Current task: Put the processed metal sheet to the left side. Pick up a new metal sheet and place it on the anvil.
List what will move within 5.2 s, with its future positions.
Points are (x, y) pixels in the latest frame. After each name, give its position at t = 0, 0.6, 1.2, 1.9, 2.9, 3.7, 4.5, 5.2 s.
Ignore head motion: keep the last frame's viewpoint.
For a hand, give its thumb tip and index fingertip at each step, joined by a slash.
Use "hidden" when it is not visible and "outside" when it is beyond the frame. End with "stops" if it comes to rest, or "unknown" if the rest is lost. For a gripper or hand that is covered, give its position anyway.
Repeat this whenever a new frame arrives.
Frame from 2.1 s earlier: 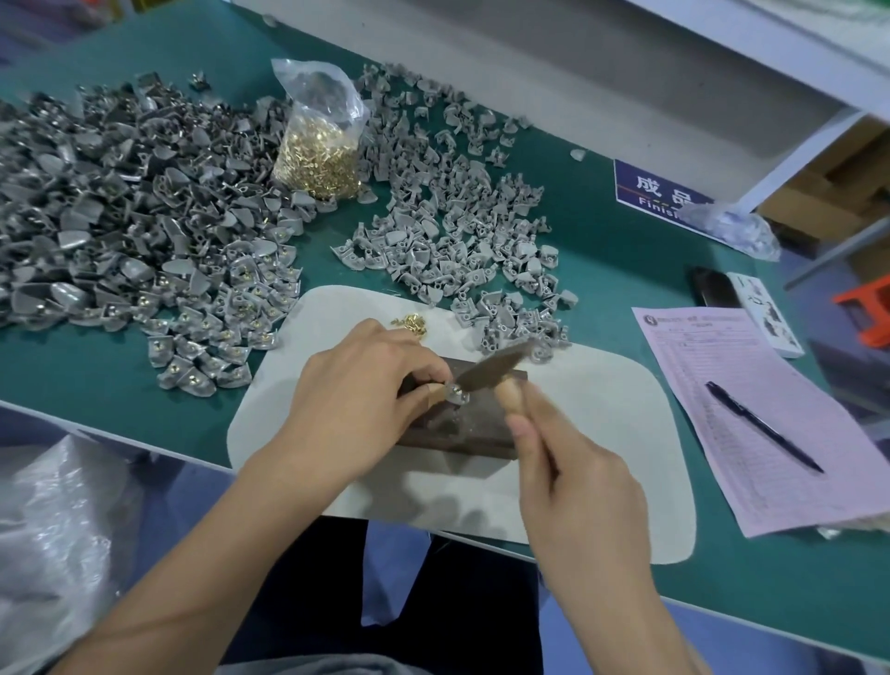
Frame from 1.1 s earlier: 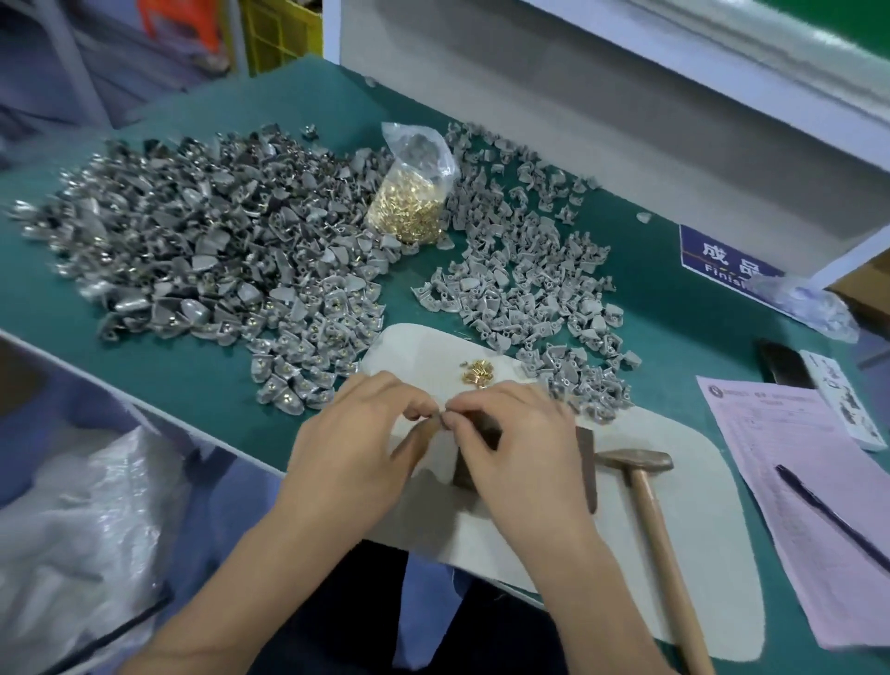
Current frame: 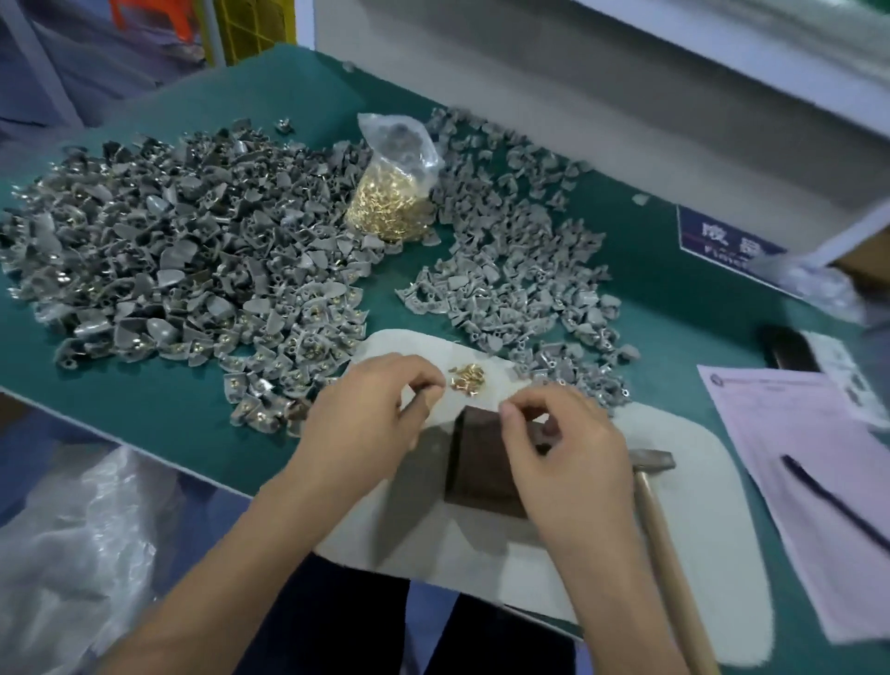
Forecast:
small grey metal piece: hidden hidden hidden hidden (553, 415) hidden (525, 472) (511, 460)
left hand: (434, 389)/(440, 386) (473, 369)/(472, 377) (569, 382)/(568, 382) (540, 390)/(555, 370) (554, 410)/(546, 413) (568, 431)/(530, 417) (509, 469)/(527, 451) (509, 468)/(509, 466)
right hand: (513, 408)/(508, 412) (553, 417)/(549, 408) (645, 440)/(638, 440) (651, 445)/(634, 476) (630, 442)/(613, 466) (633, 442)/(623, 457) (551, 479)/(549, 478) (519, 460)/(517, 458)

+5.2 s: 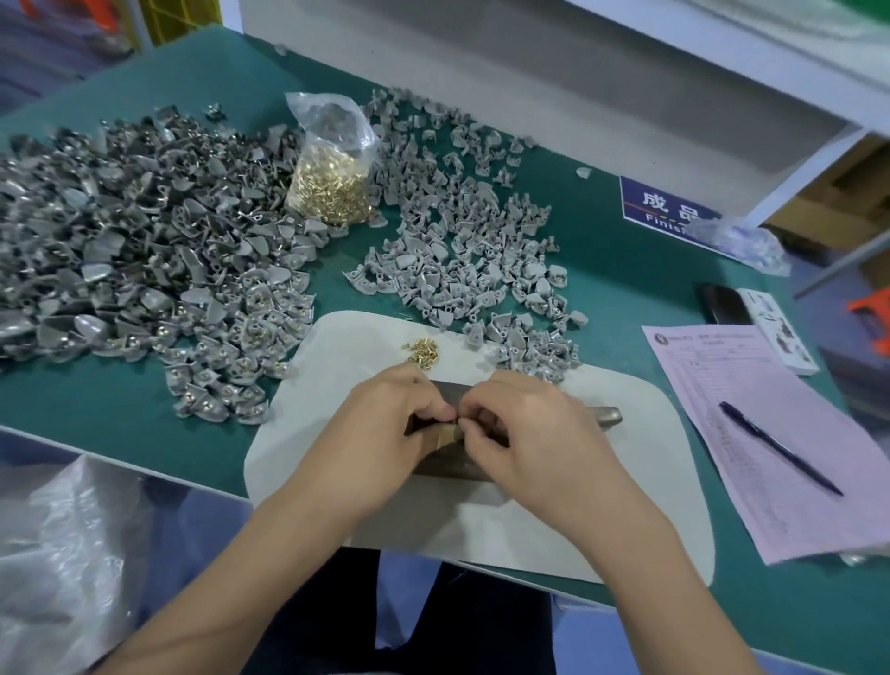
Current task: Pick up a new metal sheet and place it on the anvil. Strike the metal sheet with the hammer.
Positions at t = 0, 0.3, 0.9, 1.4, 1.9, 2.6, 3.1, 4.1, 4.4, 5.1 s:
wooden-handled hammer: (619, 515) (619, 515) (619, 515) (619, 515) (619, 515) (651, 511) (588, 497) (590, 509) (594, 508) (623, 497)
small grey metal piece: (456, 423) (460, 424) (460, 423) (456, 417) (460, 418) (473, 427) stops
left hand: (455, 431)/(454, 430) (452, 426)/(456, 425) (449, 426)/(456, 420) (444, 428)/(463, 417) (447, 433)/(459, 421) (460, 425)/(465, 423) (467, 425)/(469, 419) stops
right hand: (464, 422)/(462, 421) (465, 421)/(462, 420) (471, 421)/(466, 422) (472, 428)/(454, 397) (473, 422)/(464, 409) (618, 441)/(610, 439) (557, 434)/(541, 431) (551, 451)/(528, 436) (548, 446)/(533, 437) (583, 433)/(566, 410)

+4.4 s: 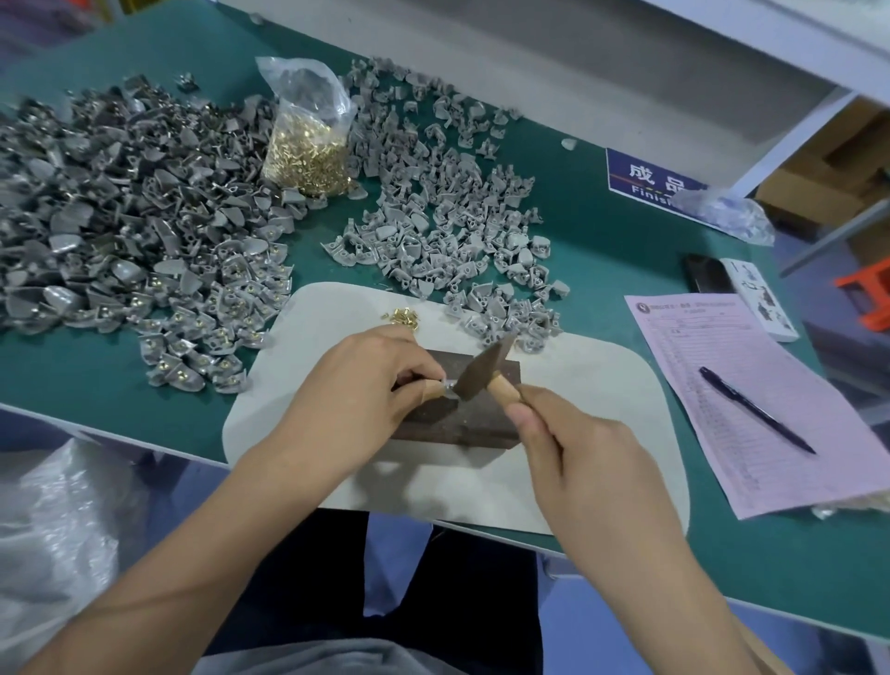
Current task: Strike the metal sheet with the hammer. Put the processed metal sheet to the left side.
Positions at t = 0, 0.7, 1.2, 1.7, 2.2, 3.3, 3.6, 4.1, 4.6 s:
wooden-handled hammer: (563, 459) (591, 448) (630, 483) (610, 474) stops
small grey metal piece: (451, 390) (454, 393) (455, 393) (463, 388) (256, 389) hidden hidden hidden hidden
left hand: (445, 385)/(448, 381) (445, 384)/(451, 384) (445, 384)/(448, 384) (444, 388)/(447, 384) (240, 404)/(234, 367) (385, 311)/(387, 300) (396, 304)/(401, 309) (516, 333)/(528, 343) (458, 286)/(490, 281)
right hand: (520, 403)/(508, 398) (554, 389)/(540, 370) (598, 429)/(596, 397) (489, 398)/(493, 375) (283, 381)/(281, 381) (473, 345)/(471, 356) (487, 334)/(479, 370) (531, 358)/(529, 347) (521, 354)/(518, 346)

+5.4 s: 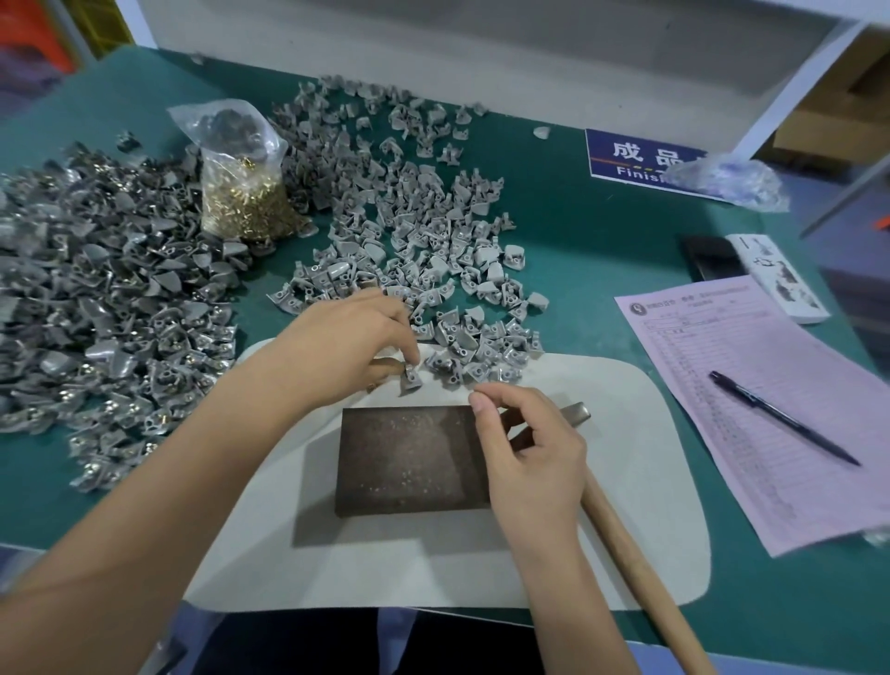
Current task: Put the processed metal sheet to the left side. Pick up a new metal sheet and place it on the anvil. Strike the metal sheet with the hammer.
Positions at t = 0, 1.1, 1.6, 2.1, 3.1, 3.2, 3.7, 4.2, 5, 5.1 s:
wooden-handled hammer: (605, 518) (605, 518) (605, 518) (605, 518) (605, 518) (605, 518) (618, 540) (579, 546) (542, 557) (562, 552)
small grey metal piece: (410, 377) (415, 458) (415, 455) (416, 455) (418, 456) stops
left hand: (405, 369)/(426, 355) (413, 461)/(416, 446) (412, 455)/(417, 443) (408, 450)/(419, 439) (408, 460)/(412, 443) (407, 461)/(413, 441) (412, 462)/(416, 451) (418, 463)/(419, 452) (409, 459)/(416, 447) (410, 457)/(416, 447)
right hand: (481, 397)/(477, 389) (422, 454)/(421, 457) (424, 449)/(416, 449) (427, 454)/(422, 451) (432, 449)/(429, 464) (433, 449)/(426, 466) (563, 497)/(593, 480) (542, 495)/(513, 479) (500, 504)/(478, 457) (526, 494)/(502, 445)

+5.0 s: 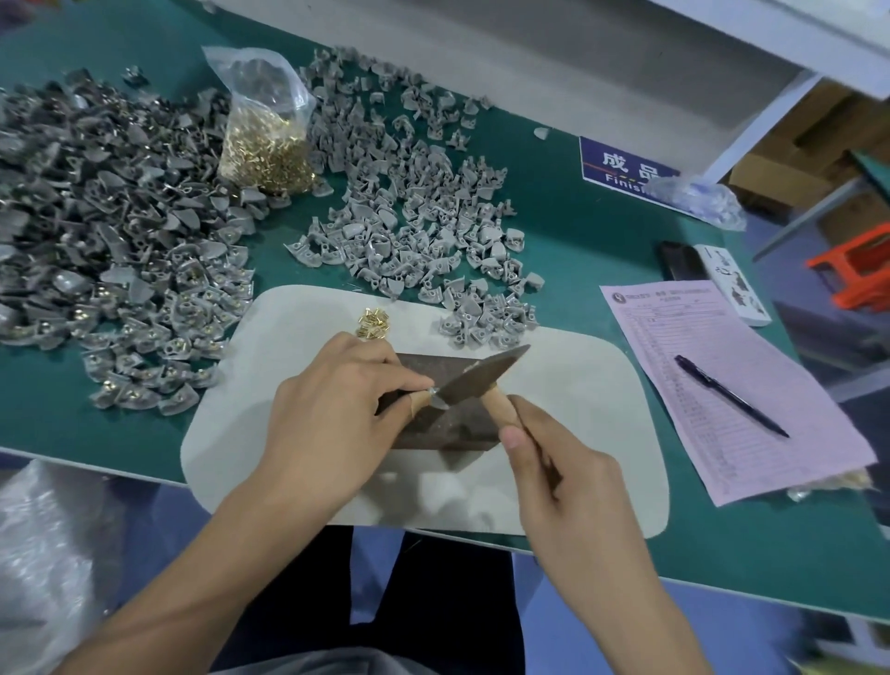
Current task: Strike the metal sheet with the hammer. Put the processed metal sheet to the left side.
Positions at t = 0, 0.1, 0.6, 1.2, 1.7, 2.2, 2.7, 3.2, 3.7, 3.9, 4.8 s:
wooden-handled hammer: (549, 473) (570, 465) (557, 475) (587, 469) stops
small grey metal piece: (437, 398) (441, 398) (440, 399) (422, 398) (213, 418) (178, 389) hidden hidden hidden hidden hidden
left hand: (427, 396)/(434, 386) (429, 394)/(434, 387) (429, 392)/(435, 383) (405, 407)/(405, 397) (201, 444)/(204, 415) (159, 414)/(163, 401) (369, 290)/(376, 285) (400, 300)/(395, 281) (386, 312)/(379, 315) (379, 309)/(379, 312) (436, 300)/(436, 290)
right hand: (515, 430)/(494, 394) (540, 419)/(520, 380) (514, 428)/(500, 383) (514, 405)/(515, 378) (231, 413)/(230, 412) (188, 384)/(181, 373) (438, 328)/(430, 329) (428, 334)/(422, 336) (428, 333)/(422, 337) (431, 333)/(424, 337) (518, 316)/(491, 335)

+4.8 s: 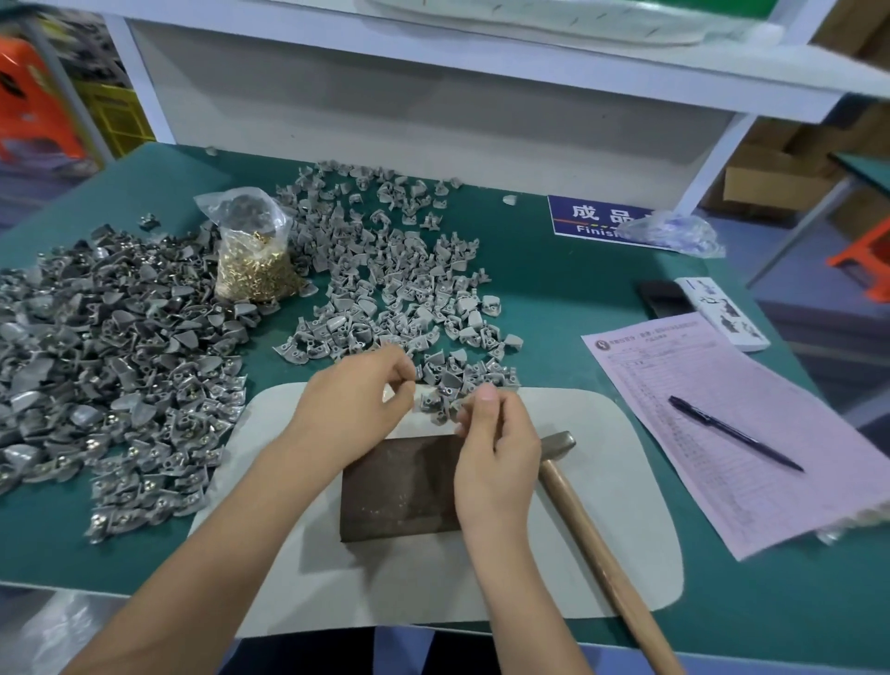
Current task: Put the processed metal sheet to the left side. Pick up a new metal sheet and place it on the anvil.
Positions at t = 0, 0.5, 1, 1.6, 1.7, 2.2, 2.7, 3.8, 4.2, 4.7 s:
wooden-handled hammer: (588, 540) (588, 540) (588, 540) (588, 540) (588, 540) (588, 540) (588, 540) (616, 554) (625, 530) (557, 509)
small grey metal piece: hidden (427, 398) (430, 458) (413, 483) (403, 482) (393, 482) (395, 480) (400, 481) (399, 459) (406, 456)
left hand: (410, 381)/(409, 372) (422, 401)/(417, 389) (429, 466)/(435, 463) (409, 482)/(419, 466) (401, 482)/(415, 465) (384, 483)/(393, 472) (386, 483)/(391, 471) (390, 482)/(392, 474) (381, 467)/(388, 467) (391, 463)/(393, 455)
right hand: (484, 389)/(461, 411) (492, 389)/(465, 419) (481, 408)/(476, 401) (423, 479)/(421, 480) (414, 482)/(411, 483) (404, 480)/(403, 483) (401, 468)/(401, 476) (541, 457)/(545, 440) (567, 467)/(563, 470) (481, 441)/(466, 439)

